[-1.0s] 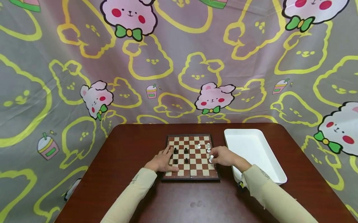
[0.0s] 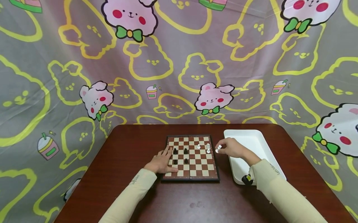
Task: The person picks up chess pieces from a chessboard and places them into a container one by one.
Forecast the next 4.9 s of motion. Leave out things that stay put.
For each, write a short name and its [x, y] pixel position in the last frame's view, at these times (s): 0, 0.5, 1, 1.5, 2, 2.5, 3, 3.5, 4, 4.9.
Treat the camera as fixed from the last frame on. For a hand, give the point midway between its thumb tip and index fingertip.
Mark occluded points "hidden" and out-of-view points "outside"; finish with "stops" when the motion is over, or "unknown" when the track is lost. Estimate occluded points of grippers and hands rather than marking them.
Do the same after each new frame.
white chess piece: [218, 149] [232, 139] [236, 140] [245, 137] stops
white chess piece: [208, 151] [208, 151] [208, 151] [208, 151] [208, 151] [208, 151] [208, 151] [209, 151] [218, 143] [242, 142]
right hand: [217, 150] [231, 141] [234, 141] [235, 138] [222, 141] [209, 149] [207, 153] [209, 152] [218, 144] [241, 142]

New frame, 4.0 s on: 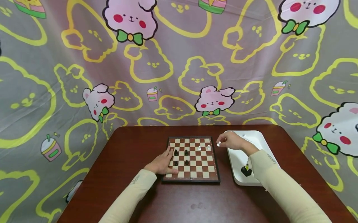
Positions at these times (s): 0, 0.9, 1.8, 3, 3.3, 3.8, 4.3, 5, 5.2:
white chess piece: [219, 144] [243, 143] hidden [236, 137] stops
white chess piece: [209, 147] [209, 147] [209, 147] [208, 147] [209, 148] [215, 145] [230, 143] [244, 144] [239, 147]
right hand: [219, 145] [241, 143] [236, 142] [207, 149] [208, 150] [214, 146] [229, 144] [243, 145] [246, 144]

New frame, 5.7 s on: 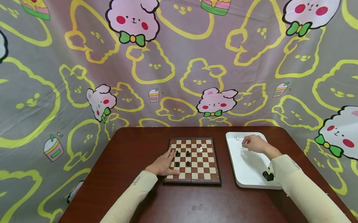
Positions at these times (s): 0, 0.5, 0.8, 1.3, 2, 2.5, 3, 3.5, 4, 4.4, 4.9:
white chess piece: [201, 149] [201, 149] [201, 149] [201, 149] [201, 150] [208, 149] [223, 147] [238, 145] [249, 146] [253, 150] [253, 150]
right hand: [243, 147] [228, 145] [219, 146] [205, 149] [200, 152] [207, 150] [222, 147] [237, 147] [247, 149] [253, 148] [242, 145]

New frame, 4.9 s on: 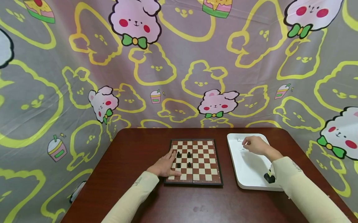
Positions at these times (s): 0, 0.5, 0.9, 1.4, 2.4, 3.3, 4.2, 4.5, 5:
black chess piece: [189, 164] [189, 164] [189, 164] [189, 164] [189, 164] [205, 156] [237, 149] [244, 151] [249, 153]
right hand: [244, 146] [222, 148] [213, 152] [205, 155] [189, 165] [204, 156] [236, 150] [243, 151] [249, 152]

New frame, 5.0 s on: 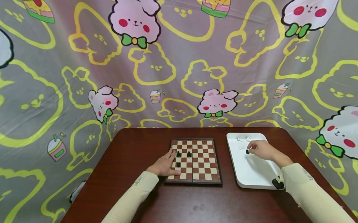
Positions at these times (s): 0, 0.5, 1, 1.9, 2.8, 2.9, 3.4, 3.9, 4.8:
black chess piece: [248, 152] [246, 161] stops
black chess piece: [189, 154] [189, 154] [189, 154] [189, 154] [189, 154] [189, 154] [189, 154] [189, 153] [205, 151]
right hand: [248, 151] [245, 150] [236, 147] [219, 148] [206, 150] [204, 150] [190, 154] [186, 155] [206, 151]

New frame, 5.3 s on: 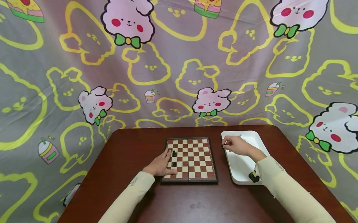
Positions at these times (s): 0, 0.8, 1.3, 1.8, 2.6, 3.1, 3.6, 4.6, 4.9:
black chess piece: [223, 146] [240, 151] stops
black chess piece: [174, 164] [174, 164] [174, 164] [174, 164] [174, 164] [174, 162] [174, 163] [190, 157] [201, 153]
right hand: [223, 147] [240, 147] [223, 147] [198, 154] [175, 161] [173, 164] [174, 165] [189, 157] [200, 153]

